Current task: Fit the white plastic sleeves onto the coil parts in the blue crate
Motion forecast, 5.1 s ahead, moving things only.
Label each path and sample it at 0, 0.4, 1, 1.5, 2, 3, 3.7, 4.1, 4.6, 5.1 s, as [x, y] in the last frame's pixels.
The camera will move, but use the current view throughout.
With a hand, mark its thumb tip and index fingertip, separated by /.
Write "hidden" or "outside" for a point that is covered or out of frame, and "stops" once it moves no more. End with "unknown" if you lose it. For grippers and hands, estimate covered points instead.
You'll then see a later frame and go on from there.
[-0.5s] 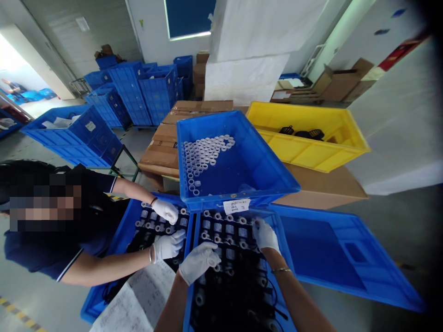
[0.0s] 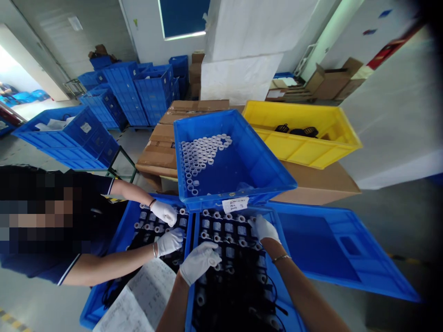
left hand: [210, 250]/[216, 247] [210, 250]/[217, 247] [200, 244]/[207, 244] [212, 251]/[218, 248] [211, 250]/[217, 248] [212, 272]/[209, 257] [193, 276]/[195, 259] stops
right hand: [251, 221]/[253, 221] [256, 224]/[257, 221] [251, 223]/[252, 229] [251, 222]/[252, 228] [255, 221]/[253, 223] [217, 249]/[213, 245] [205, 234]/[203, 231] [206, 242]/[203, 228] [207, 244]/[208, 241] [206, 243]/[206, 240]

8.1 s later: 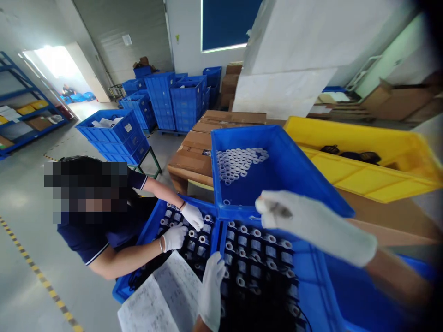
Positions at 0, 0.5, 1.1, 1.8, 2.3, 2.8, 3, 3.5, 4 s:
handful of white plastic sleeves: hidden [245, 299] [255, 320] [219, 295] hidden hidden hidden hidden hidden
white plastic sleeve: hidden hidden [268, 311] [248, 254] stops
left hand: [226, 274]/[223, 259] [248, 284]/[253, 280] [263, 310]/[265, 320] [226, 291]/[226, 295] unknown

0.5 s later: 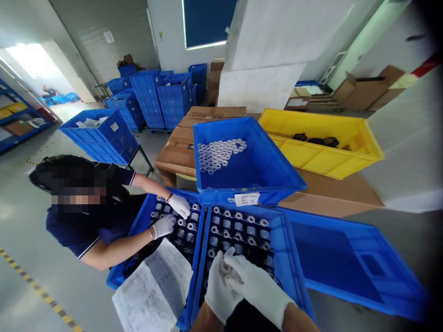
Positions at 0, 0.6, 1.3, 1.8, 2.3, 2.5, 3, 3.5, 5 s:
handful of white plastic sleeves: [226, 270] [235, 287] [205, 271] hidden hidden hidden hidden hidden hidden
white plastic sleeve: hidden [241, 274] [230, 235] stops
left hand: [225, 254]/[231, 252] [237, 275]/[240, 282] [209, 265]/[209, 269] unknown
right hand: [234, 277]/[223, 265] [245, 278]/[238, 272] [233, 237]/[230, 237] [229, 246]/[228, 242] [223, 236]/[225, 230] [228, 243]/[228, 237] unknown

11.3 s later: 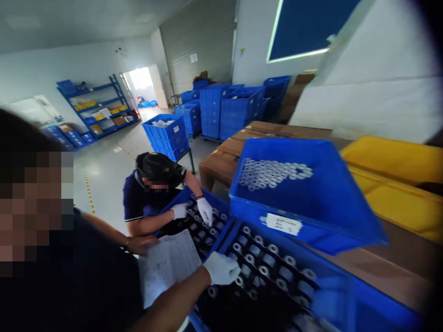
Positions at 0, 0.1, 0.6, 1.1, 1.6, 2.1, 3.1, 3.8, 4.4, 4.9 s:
white plastic sleeve: [264, 271] [264, 271] [269, 265] [267, 263] stops
left hand: [237, 268]/[231, 269] [237, 268]/[232, 269] [240, 260]/[236, 262] [239, 259]/[235, 261] stops

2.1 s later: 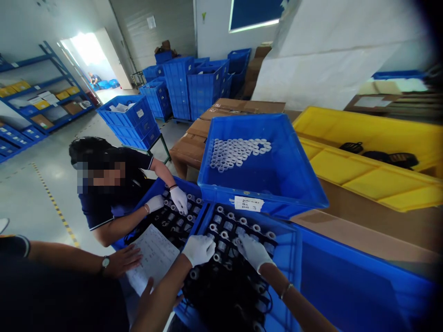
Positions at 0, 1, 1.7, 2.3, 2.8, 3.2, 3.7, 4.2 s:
left hand: [212, 244]/[211, 246] [212, 243]/[211, 246] [213, 243]/[210, 247] [213, 243]/[210, 246] [213, 243]/[209, 247] [213, 245]/[210, 248] [212, 245]/[210, 247] [166, 257]/[164, 251]

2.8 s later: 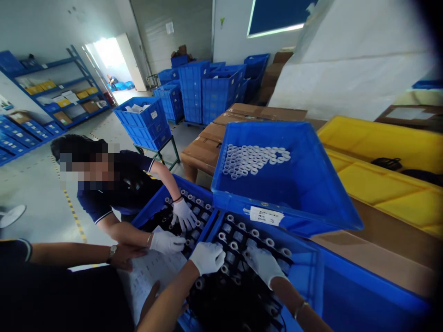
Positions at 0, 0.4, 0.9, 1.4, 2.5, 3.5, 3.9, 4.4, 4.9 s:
left hand: [221, 252]/[218, 255] [221, 254]/[218, 257] [221, 253]/[218, 255] [172, 261]/[171, 254] [135, 275]/[149, 260] [129, 270]/[141, 258] [130, 279]/[143, 265] [167, 261]/[170, 259] [238, 284]/[241, 315]
right hand: [245, 259]/[246, 252] [247, 264]/[250, 255] [247, 253]/[243, 251] [244, 257]/[245, 250] [250, 261]/[249, 256] [247, 265]/[251, 264] [253, 271]/[249, 266] [255, 277]/[249, 274] [239, 329]/[230, 309]

